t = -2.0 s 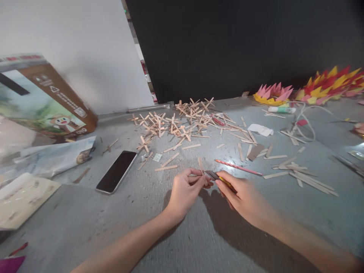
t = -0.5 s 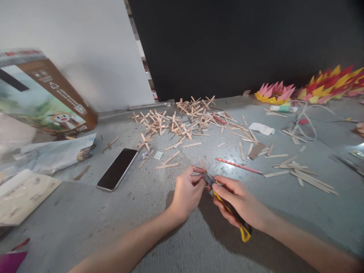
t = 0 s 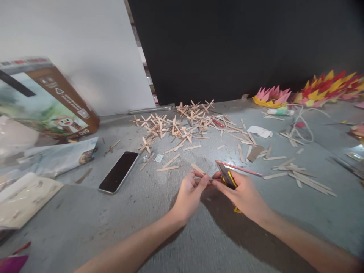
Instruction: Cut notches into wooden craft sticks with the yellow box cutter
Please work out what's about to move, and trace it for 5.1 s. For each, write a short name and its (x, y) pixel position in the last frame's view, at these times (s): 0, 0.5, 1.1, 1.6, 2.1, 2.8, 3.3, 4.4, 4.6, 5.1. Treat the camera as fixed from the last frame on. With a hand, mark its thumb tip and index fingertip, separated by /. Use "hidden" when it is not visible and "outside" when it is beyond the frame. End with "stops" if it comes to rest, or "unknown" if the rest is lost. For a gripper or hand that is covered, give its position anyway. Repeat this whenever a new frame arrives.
yellow and black box cutter: (229, 180) (234, 177) (235, 176) (225, 181) (224, 182) (224, 191) (225, 198) (232, 177) (225, 175) (215, 175)
wooden craft stick cross: (202, 174) (211, 176) (217, 186) (204, 169) (204, 169) (205, 169) (206, 169) (205, 171) (204, 172) (203, 175)
left hand: (211, 175)/(206, 180) (210, 178)/(209, 179) (214, 188)/(215, 201) (201, 173)/(201, 185) (203, 176)/(202, 186) (202, 180)/(203, 186) (197, 184)/(205, 185) (200, 173)/(202, 178) stops
right hand: (214, 180)/(215, 181) (223, 182)/(230, 188) (224, 179)/(226, 181) (220, 181)/(212, 174) (217, 179)/(214, 184) (216, 179)/(214, 186) (215, 180)/(216, 190) (223, 175)/(220, 175) (224, 177)/(217, 175) (223, 175)/(207, 175)

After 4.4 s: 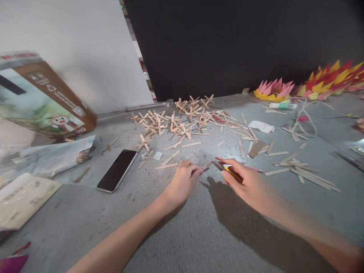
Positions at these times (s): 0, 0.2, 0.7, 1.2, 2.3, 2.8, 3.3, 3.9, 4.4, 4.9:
yellow and black box cutter: (232, 174) (225, 172) (215, 172) (214, 172) (214, 172) (217, 172) (219, 174) (219, 178) (220, 178) (213, 173)
right hand: (223, 172)/(220, 172) (225, 174)/(217, 172) (223, 172)/(207, 172) (222, 171)/(206, 172) (223, 172)/(207, 170) (227, 173)/(209, 171) (228, 180)/(209, 173) (232, 186)/(207, 173) (234, 189)/(209, 171) (212, 173)/(204, 171)

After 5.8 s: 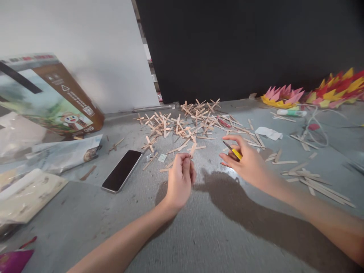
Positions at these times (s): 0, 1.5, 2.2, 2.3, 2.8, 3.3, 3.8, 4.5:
yellow and black box cutter: (236, 154) (219, 176) (221, 170) (222, 170) (218, 177) (216, 179) (223, 164) (220, 177)
wooden craft stick cross: (192, 151) (196, 161) (197, 162) (200, 163) (200, 171) (200, 173) (195, 161) (200, 163)
left hand: (188, 158)/(192, 161) (197, 166)/(198, 173) (201, 165)/(199, 170) (203, 167)/(199, 171) (205, 179)/(204, 176) (206, 182)/(205, 177) (198, 163)/(195, 164) (202, 168)/(199, 172)
right hand: (221, 153)/(223, 143) (210, 173)/(203, 167) (210, 169)/(209, 169) (210, 169)/(206, 163) (216, 174)/(205, 175) (213, 175)/(207, 175) (213, 163)/(215, 162) (214, 175)/(202, 162)

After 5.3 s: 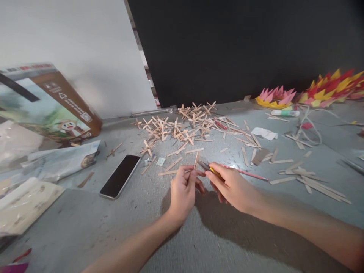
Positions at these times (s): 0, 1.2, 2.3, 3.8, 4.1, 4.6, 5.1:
yellow and black box cutter: (216, 174) (218, 200) (218, 175) (218, 163) (220, 158) (220, 163) (222, 163)
wooden craft stick cross: (196, 165) (198, 167) (199, 167) (199, 167) (202, 166) (202, 171) (208, 172)
left hand: (197, 169)/(194, 171) (198, 171)/(198, 176) (201, 170)/(200, 171) (199, 170)/(197, 172) (200, 171)/(199, 176) (204, 174)/(203, 180) (206, 178)/(208, 184)
right hand: (207, 173)/(215, 183) (202, 179)/(208, 190) (206, 173)/(202, 168) (207, 163)/(209, 165) (208, 159)/(207, 158) (206, 165)/(205, 167) (207, 162)/(212, 170)

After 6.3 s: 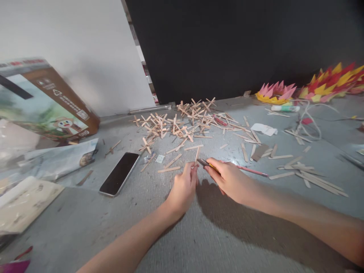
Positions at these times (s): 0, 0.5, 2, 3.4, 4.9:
yellow and black box cutter: (213, 168) (218, 181) (216, 175) (218, 164) (219, 165)
wooden craft stick cross: (196, 159) (196, 160) (200, 162) (197, 164) (201, 166)
left hand: (195, 168)/(198, 169) (194, 169)/(198, 171) (200, 169)/(204, 175) (199, 165)/(202, 170) (201, 174)/(203, 177)
right hand: (207, 169)/(212, 176) (204, 171)/(210, 179) (214, 172)/(198, 164) (208, 163)/(208, 163) (205, 167)/(205, 171)

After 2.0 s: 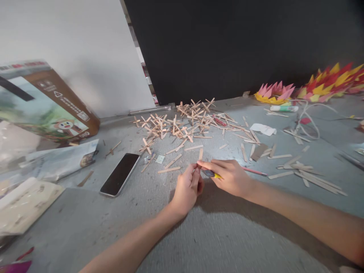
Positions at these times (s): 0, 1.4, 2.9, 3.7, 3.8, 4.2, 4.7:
yellow and black box cutter: (216, 175) (217, 164) (219, 165) (217, 165) (217, 165) (216, 165) (218, 162)
wooden craft stick cross: (200, 162) (197, 164) (200, 166) (206, 169) stops
left hand: (200, 169)/(204, 175) (199, 165)/(202, 170) (201, 174)/(202, 177) (204, 183)/(205, 184) (203, 183)/(205, 185) (202, 185)/(205, 185) (204, 176)/(206, 178)
right hand: (214, 172)/(198, 164) (208, 163)/(208, 163) (205, 167)/(205, 171) (209, 174)/(212, 178) (209, 174)/(212, 177) (208, 175)/(210, 176) (207, 170)/(210, 172)

